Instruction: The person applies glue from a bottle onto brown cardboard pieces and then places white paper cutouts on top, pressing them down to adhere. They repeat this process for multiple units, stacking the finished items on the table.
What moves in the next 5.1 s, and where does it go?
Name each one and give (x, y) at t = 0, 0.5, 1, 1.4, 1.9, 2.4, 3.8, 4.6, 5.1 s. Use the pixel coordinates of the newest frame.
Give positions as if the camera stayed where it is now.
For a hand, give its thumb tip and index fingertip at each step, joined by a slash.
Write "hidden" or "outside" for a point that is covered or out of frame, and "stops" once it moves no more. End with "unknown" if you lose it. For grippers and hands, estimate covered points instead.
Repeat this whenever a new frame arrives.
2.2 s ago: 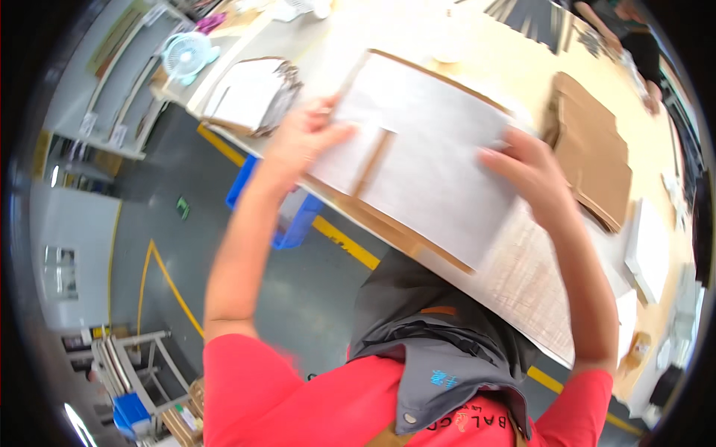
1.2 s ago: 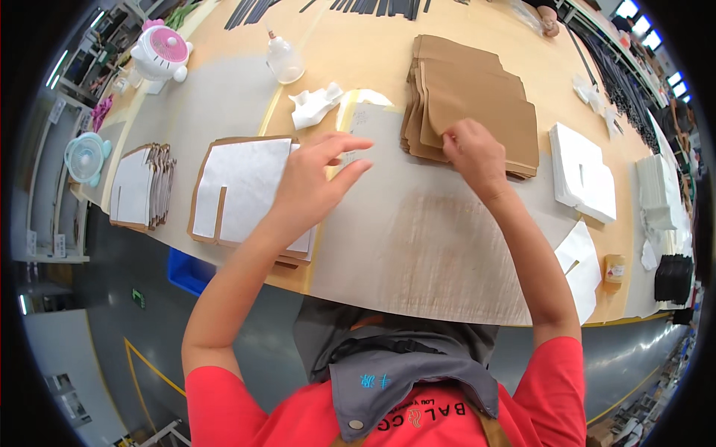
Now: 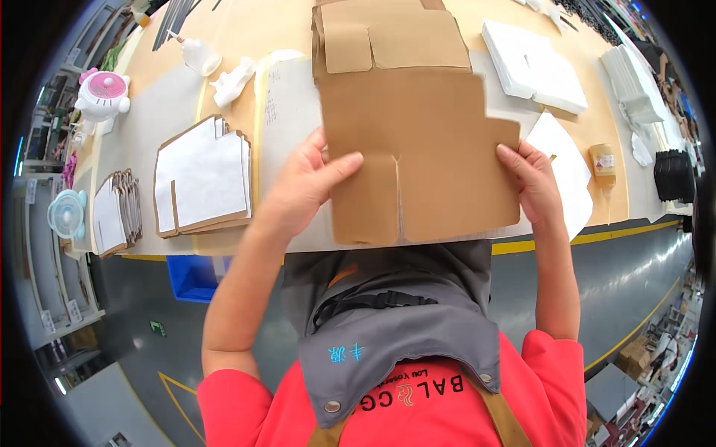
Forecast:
brown cardboard piece: (420, 156) (416, 177) stops
amber glue bottle: (603, 163) (603, 163) (600, 163) (639, 164) (516, 137) (505, 123) (445, 150) (520, 157) (535, 155)
left hand: (354, 157)/(356, 124) (353, 169)/(348, 139) (396, 216)/(394, 169) (391, 213)/(384, 165) (375, 227)/(366, 186) (376, 227)/(368, 190) (378, 232)/(370, 193) (371, 229)/(365, 196) (369, 226)/(365, 194)
right hand: (502, 147)/(490, 137) (482, 171)/(493, 155) (591, 154)/(602, 157) (657, 164)/(642, 155) (536, 148)/(520, 130) (537, 138)/(510, 113) (422, 203)/(459, 121) (493, 183)/(544, 136) (525, 168)/(552, 139)

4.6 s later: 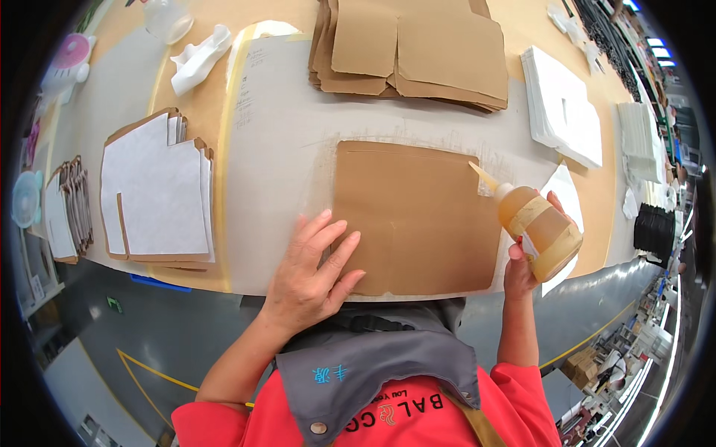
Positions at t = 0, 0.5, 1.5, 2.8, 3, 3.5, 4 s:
amber glue bottle: (538, 230) (551, 228) (564, 260) (529, 309) (515, 307) (504, 288) (485, 266)
right hand: (504, 254)/(564, 205) (540, 244)/(569, 207) (558, 272)/(582, 244) (536, 324)/(538, 291) (524, 326)/(527, 287) (531, 310)/(514, 265) (455, 306)/(515, 224)

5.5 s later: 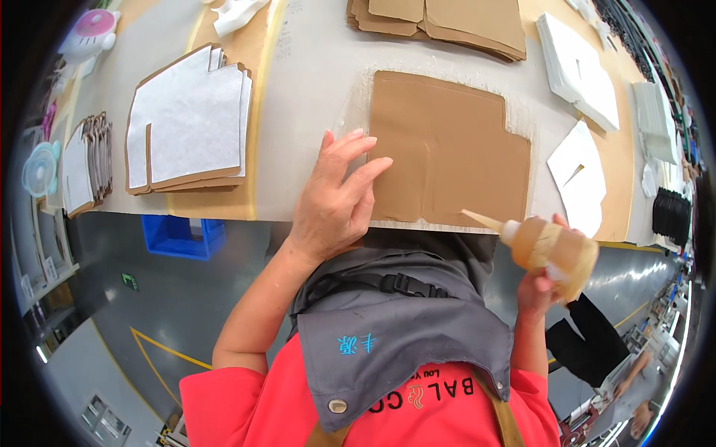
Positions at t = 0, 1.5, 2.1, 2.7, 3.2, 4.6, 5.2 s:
amber glue bottle: (553, 255) (493, 214) (497, 83) (490, 117) (481, 196) (621, 183) (621, 183)
white paper cutout: (580, 177) (580, 177) (580, 177) (580, 177) (580, 177) (568, 181) (602, 191)
left hand: (361, 182)/(384, 164) (348, 172)/(378, 158) (343, 177)/(370, 156) (340, 179)/(368, 156) (340, 174)/(368, 154) (425, 154)/(466, 134) (621, 185)/(611, 185)
right hand: (545, 284)/(575, 221) (494, 242)/(512, 177) (515, 95)/(501, 73) (510, 126)/(499, 103) (489, 232)/(493, 156) (585, 139)/(587, 140) (637, 213)/(644, 192)

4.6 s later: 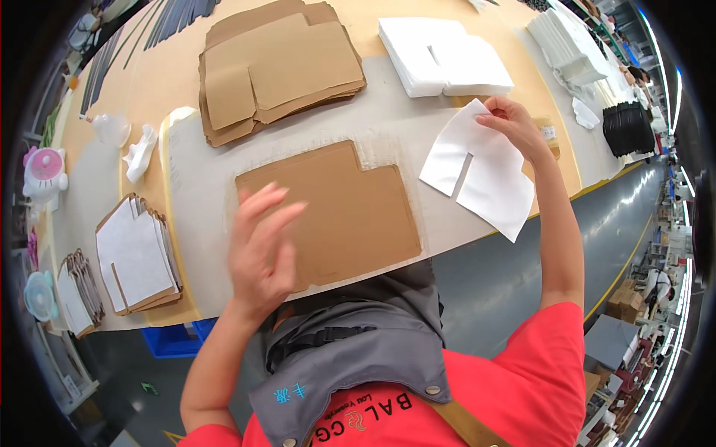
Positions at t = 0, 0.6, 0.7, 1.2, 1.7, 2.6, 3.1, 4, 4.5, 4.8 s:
white paper cutout: (481, 170) (497, 169) (489, 161) (330, 244) (332, 223) (332, 219) stops
left hand: (280, 236)/(299, 207) (502, 154)/(502, 157) (502, 137)/(505, 149) (264, 259)/(279, 243) (269, 223)/(283, 212) (269, 214)/(284, 207) (277, 227)/(265, 200) (278, 237)/(262, 208) (278, 253)/(254, 215) (278, 254)/(254, 212)
right hand: (477, 119)/(482, 118) (557, 164)/(562, 133) (548, 171)/(543, 136) (407, 247)/(401, 234) (396, 217)/(399, 203) (394, 211)/(396, 198) (398, 210)/(401, 194) stops

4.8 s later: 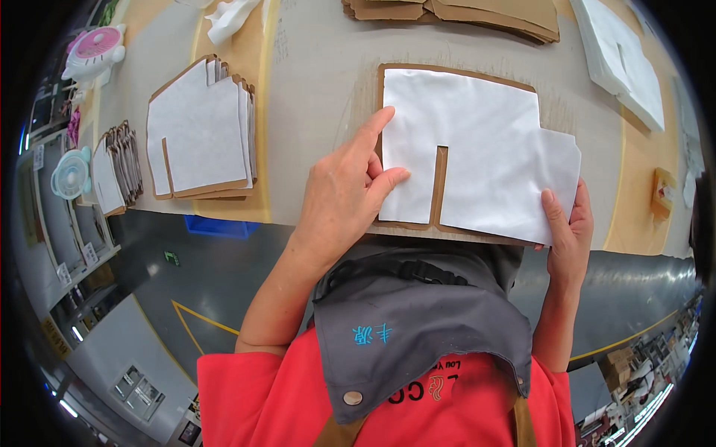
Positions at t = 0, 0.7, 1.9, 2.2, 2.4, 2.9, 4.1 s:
white paper cutout: (477, 156) (474, 155) (468, 152) (468, 152) (468, 152) (468, 152) (457, 149)
left hand: (402, 174)/(389, 114) (463, 169)/(489, 144) (481, 164)/(499, 115) (430, 120)/(411, 63) (409, 132)/(377, 69) (430, 184)/(427, 122) (385, 116)/(377, 78)
right hand: (548, 188)/(552, 168) (550, 200)/(574, 172) (486, 215)/(517, 141) (490, 138)/(516, 79) (517, 157)/(558, 97) (468, 183)/(494, 119) (444, 94)/(439, 90)

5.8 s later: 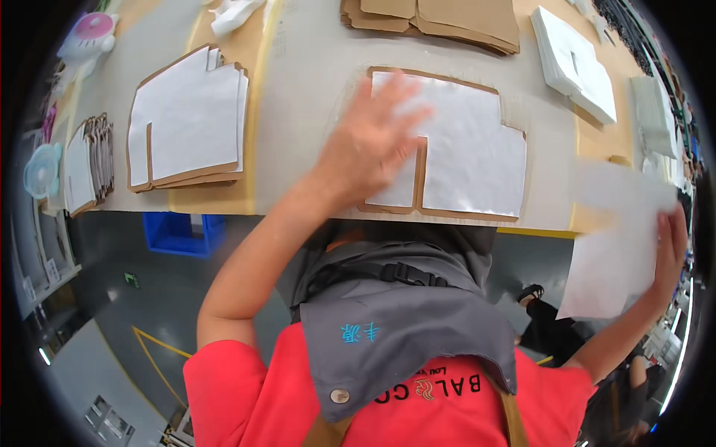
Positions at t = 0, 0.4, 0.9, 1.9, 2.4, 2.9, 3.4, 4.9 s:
brown cardboard piece: (442, 77) (442, 77) (442, 77) (449, 151) (278, 110) (161, 118) stops
white paper cutout: (615, 235) (583, 157) stops
white paper cutout: (447, 148) (447, 148) (447, 148) (450, 151) (277, 110) (160, 115) stops
light tan cardboard piece: (442, 16) (442, 16) (442, 16) (442, 16) (442, 16) outside outside (127, 67)
left hand: (416, 140)/(429, 112) (458, 254)/(488, 214) (468, 161)/(478, 111) (393, 166)/(363, 98) (213, 143)/(203, 105) (129, 136)/(114, 121) (266, 36)/(273, 21) (110, 86)/(112, 88)
right hand: (661, 224)/(664, 209) (597, 141)/(600, 112) (534, 122)/(532, 93) (513, 163)/(523, 152) (402, 78)/(412, 64) (341, 14)/outside outside outside

